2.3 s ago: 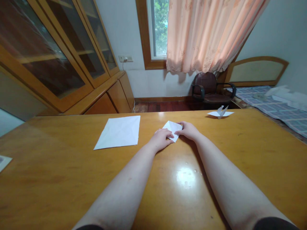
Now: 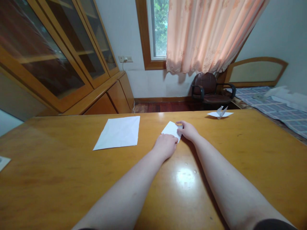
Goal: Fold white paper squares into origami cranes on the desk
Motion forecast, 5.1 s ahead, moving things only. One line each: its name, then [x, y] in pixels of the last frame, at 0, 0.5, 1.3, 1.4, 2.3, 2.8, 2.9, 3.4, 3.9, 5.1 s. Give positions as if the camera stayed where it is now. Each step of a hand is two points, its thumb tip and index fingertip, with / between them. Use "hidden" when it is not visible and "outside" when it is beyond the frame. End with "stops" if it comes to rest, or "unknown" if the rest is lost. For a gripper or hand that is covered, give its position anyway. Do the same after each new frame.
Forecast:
left hand: [176, 143]/[176, 145] [167, 137]/[167, 135] [165, 135]/[166, 137] [165, 135]/[167, 136] [164, 134]/[165, 135] [164, 134]/[164, 135] [164, 134]/[164, 135] [168, 136]/[165, 137] [169, 136]/[170, 136] [177, 144]/[175, 133]
right hand: [179, 130]/[176, 124] [175, 131]/[177, 130] [183, 125]/[179, 120] [182, 127]/[178, 120] [174, 130]/[175, 131] [175, 128]/[178, 131] [176, 128]/[179, 131] [176, 130]/[180, 132] [178, 129]/[179, 130] [175, 131]/[177, 128]

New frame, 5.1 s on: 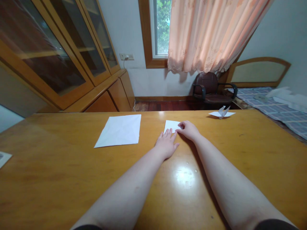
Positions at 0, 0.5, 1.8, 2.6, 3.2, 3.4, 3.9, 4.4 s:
partly folded white origami paper: [172, 127] [172, 127] [172, 126] [172, 128] [176, 135] [180, 137] stops
left hand: [179, 143]/[176, 132] [179, 143]/[176, 132] [170, 133]/[162, 127] [166, 130]/[170, 126] [174, 133]/[175, 126] [176, 136]/[178, 135] [174, 139]/[178, 138] [178, 139]/[179, 139]

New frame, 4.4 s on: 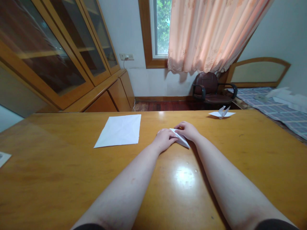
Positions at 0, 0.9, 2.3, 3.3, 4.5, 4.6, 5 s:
partly folded white origami paper: [179, 137] [173, 131] [170, 130] [167, 128] [168, 130] stops
left hand: [178, 139]/[179, 139] [172, 134]/[171, 133] [169, 132]/[169, 131] [164, 131]/[163, 132] [171, 134]/[172, 135] [170, 134]/[171, 135] [169, 129]/[168, 134]

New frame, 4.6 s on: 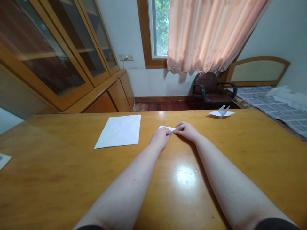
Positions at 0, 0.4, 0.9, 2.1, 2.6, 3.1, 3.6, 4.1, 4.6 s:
left hand: [170, 134]/[171, 135] [169, 129]/[168, 134] [167, 133]/[169, 131] [173, 136]/[170, 127] [174, 138]/[174, 129] [171, 136]/[166, 128] [172, 136]/[164, 126] [176, 140]/[174, 131] [170, 135]/[160, 126]
right hand: [175, 132]/[174, 132] [175, 130]/[177, 131] [175, 130]/[178, 131] [172, 133]/[169, 125] [175, 128]/[174, 123] [176, 129]/[175, 126] [174, 130]/[170, 128] [174, 131]/[172, 126] [173, 133]/[172, 133]

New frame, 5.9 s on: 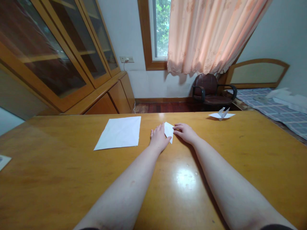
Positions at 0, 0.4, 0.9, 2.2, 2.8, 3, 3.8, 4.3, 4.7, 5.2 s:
partly folded white origami paper: [169, 131] [170, 133] [172, 130] [173, 137] stops
left hand: [170, 137]/[164, 123] [167, 134]/[164, 122] [168, 129]/[168, 127] [170, 131]/[171, 129] [167, 133]/[170, 133] [167, 134]/[170, 133] [171, 132]/[170, 131] stops
right hand: [174, 132]/[172, 129] [174, 134]/[172, 130] [173, 133]/[172, 130] [175, 131]/[173, 130] [175, 129]/[173, 131] [173, 131]/[173, 132] [173, 135]/[172, 131] [172, 135]/[172, 132] [173, 141]/[172, 131] [173, 136]/[173, 129]

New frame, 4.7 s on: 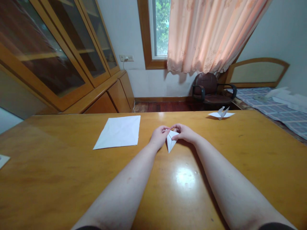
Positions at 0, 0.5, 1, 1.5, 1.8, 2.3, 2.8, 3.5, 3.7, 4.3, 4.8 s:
right hand: [173, 140]/[171, 131] [172, 135]/[173, 129] [173, 130]/[172, 128] [172, 132]/[173, 128] [171, 132]/[174, 133] [173, 130]/[174, 132] [173, 128]/[175, 130] [174, 127]/[173, 127] [174, 126]/[173, 127] [173, 130]/[175, 129] [174, 129]/[174, 127]

